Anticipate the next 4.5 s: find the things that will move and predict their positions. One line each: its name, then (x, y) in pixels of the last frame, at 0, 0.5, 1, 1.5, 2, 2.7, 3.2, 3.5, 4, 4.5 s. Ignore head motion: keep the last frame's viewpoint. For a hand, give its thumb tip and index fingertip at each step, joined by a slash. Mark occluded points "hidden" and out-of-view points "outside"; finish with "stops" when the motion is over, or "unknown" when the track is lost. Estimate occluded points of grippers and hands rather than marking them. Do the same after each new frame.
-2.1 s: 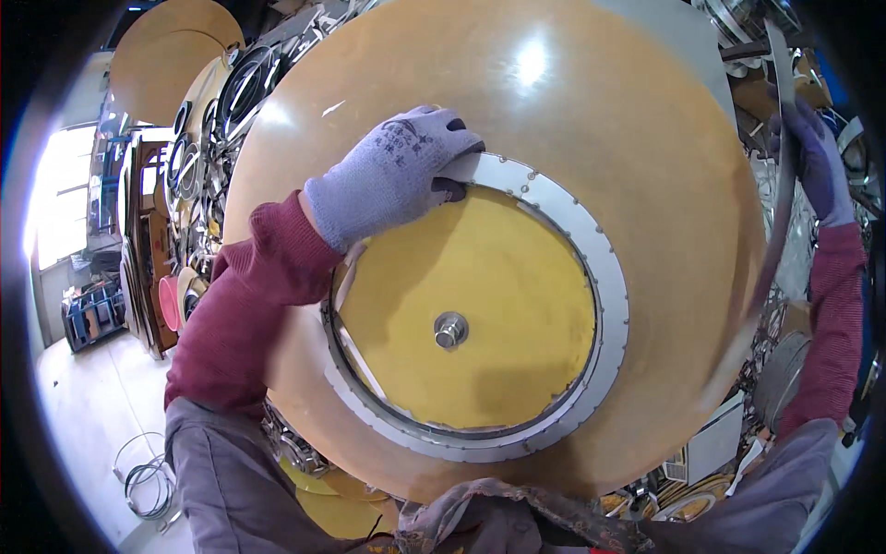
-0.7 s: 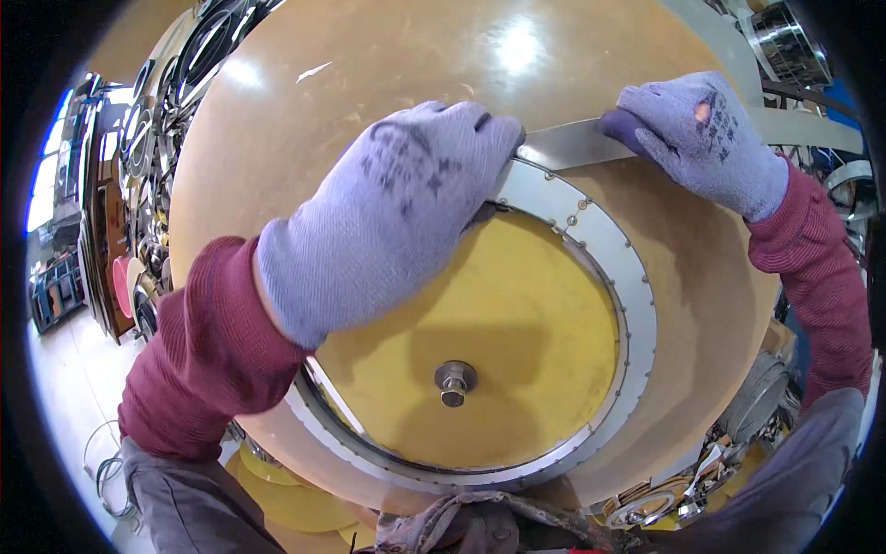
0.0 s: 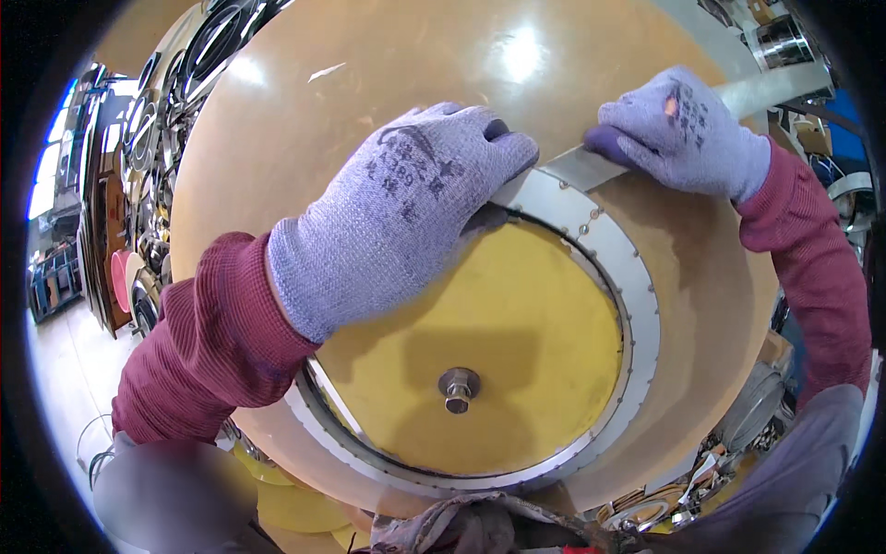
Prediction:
notched metal ring with coiled strip: (471, 330) (466, 348) (465, 347) (465, 348) (455, 346) (453, 338) (454, 321) (454, 331) (454, 328) (452, 337)
long flat metal blade: (685, 122) (723, 169) (737, 293) (713, 387) (645, 396) (598, 340) (579, 256) (636, 240) (586, 178) (563, 268)
left hand: (488, 210)/(514, 158) (505, 224)/(516, 168) (495, 213)/(496, 165) (491, 206)/(494, 160) (483, 203)/(484, 157) (477, 194)/(479, 145) (389, 189)/(389, 143) (330, 242)/(323, 221) (314, 257)/(307, 238) (340, 238)/(323, 196)
right hand: (600, 148)/(605, 134) (632, 192)/(652, 186) (696, 275)/(694, 264) (675, 360)/(678, 352) (672, 391)/(690, 351) (618, 486)/(641, 459) (671, 380)/(682, 356) (691, 381)/(696, 369) (718, 275)/(722, 266) (693, 361)/(697, 351)

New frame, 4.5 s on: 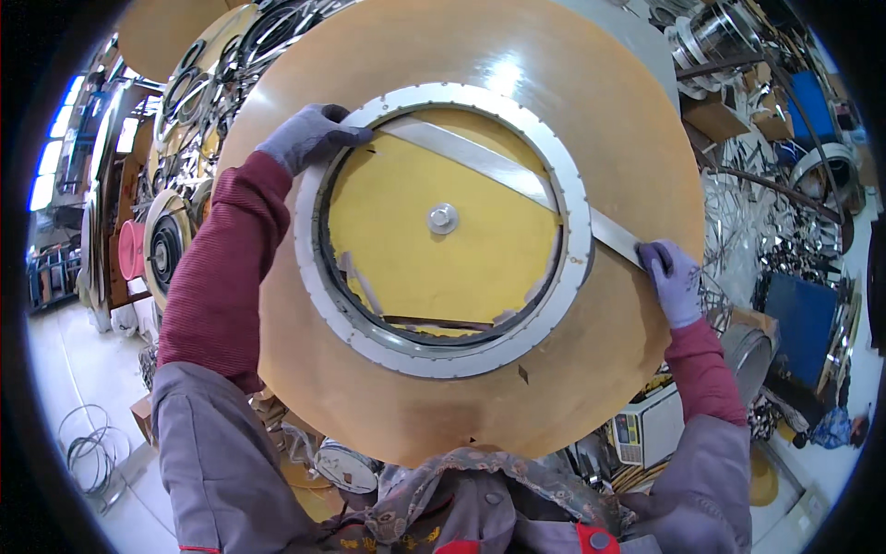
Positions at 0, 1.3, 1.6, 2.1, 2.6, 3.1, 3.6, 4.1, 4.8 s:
notched metal ring with coiled strip: (443, 230) (450, 226) (453, 226) (431, 229) (272, 444) (385, 278) (441, 318) (461, 299) (463, 292)
long flat metal blade: (526, 184) (516, 147) (525, 141) (508, 111) (178, 342) (374, 307) (434, 380) (457, 365) (469, 368)
left hand: (371, 137)/(357, 125) (382, 139)/(368, 125) (379, 134)/(370, 121) (281, 151)/(286, 112) (168, 341)/(138, 307) (236, 186)/(217, 175) (300, 269)/(292, 250) (330, 294)/(354, 281) (338, 297)/(353, 291)
right hand: (649, 249)/(651, 242) (579, 247)/(581, 229) (583, 246)/(585, 232) (586, 316)/(619, 294) (468, 537)/outside (637, 385)/(672, 407) (572, 385)/(561, 390) (564, 367)/(552, 351) (574, 373)/(555, 353)

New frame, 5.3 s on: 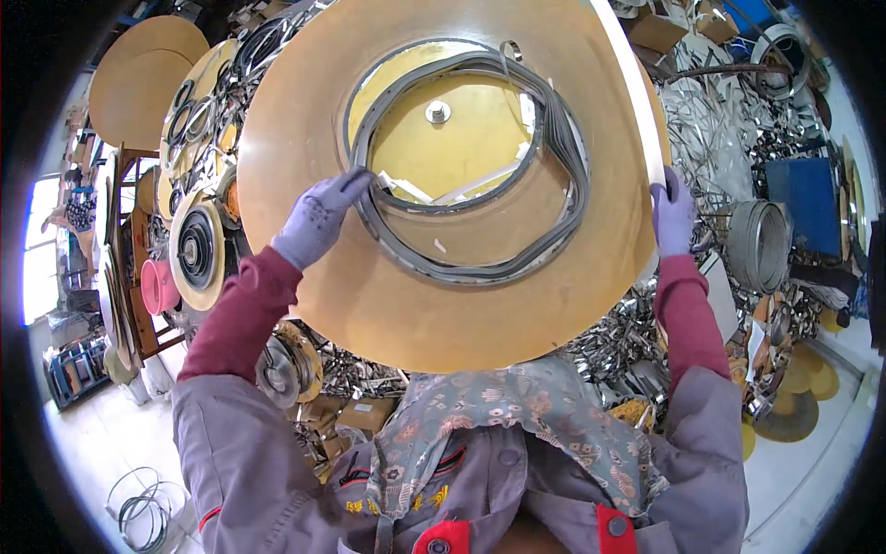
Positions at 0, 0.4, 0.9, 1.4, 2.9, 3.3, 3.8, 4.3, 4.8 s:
notched metal ring with coiled strip: (469, 168) (470, 166) (478, 169) (675, 230) (713, 313) (713, 313) (713, 313) (709, 309) (725, 312)
long flat metal blade: (634, 76) (632, 129) stops
left hand: (347, 201)/(370, 173) (390, 180)/(344, 170) (390, 181)/(359, 172) (621, 212)/(595, 196) (642, 314)/(636, 288) (543, 347)/(533, 325) (654, 308)/(648, 285) (696, 278)/(691, 260) (696, 285)/(692, 274)
right hand: (658, 184)/(662, 170) (566, 169)/(614, 150) (585, 177)/(617, 156) (726, 266)/(754, 258) (721, 365)/(736, 371) (689, 400)/(692, 404) (709, 383)/(713, 389) (711, 344)/(714, 347) (737, 349)/(743, 349)

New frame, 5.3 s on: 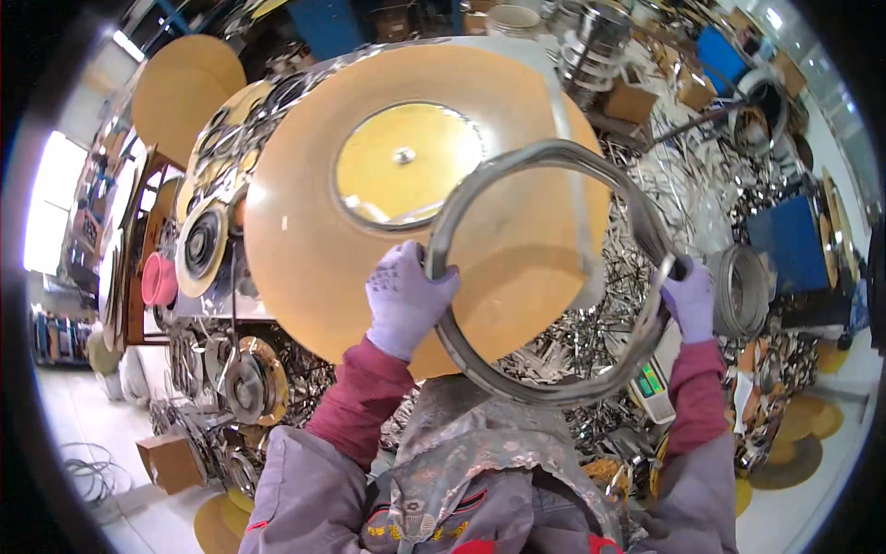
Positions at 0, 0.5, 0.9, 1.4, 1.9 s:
notched metal ring with coiled strip: (551, 270) (384, 265) (382, 265) (363, 275) (377, 267)
left hand: (453, 270)/(424, 267) (318, 298)/(300, 300) (322, 299)/(301, 299) (347, 342)/(302, 321) (381, 351)/(324, 328)
right hand: (658, 274)/(674, 258) (476, 228)/(494, 215) (484, 235)/(502, 216) (426, 339)/(419, 323) (449, 340)/(446, 327)

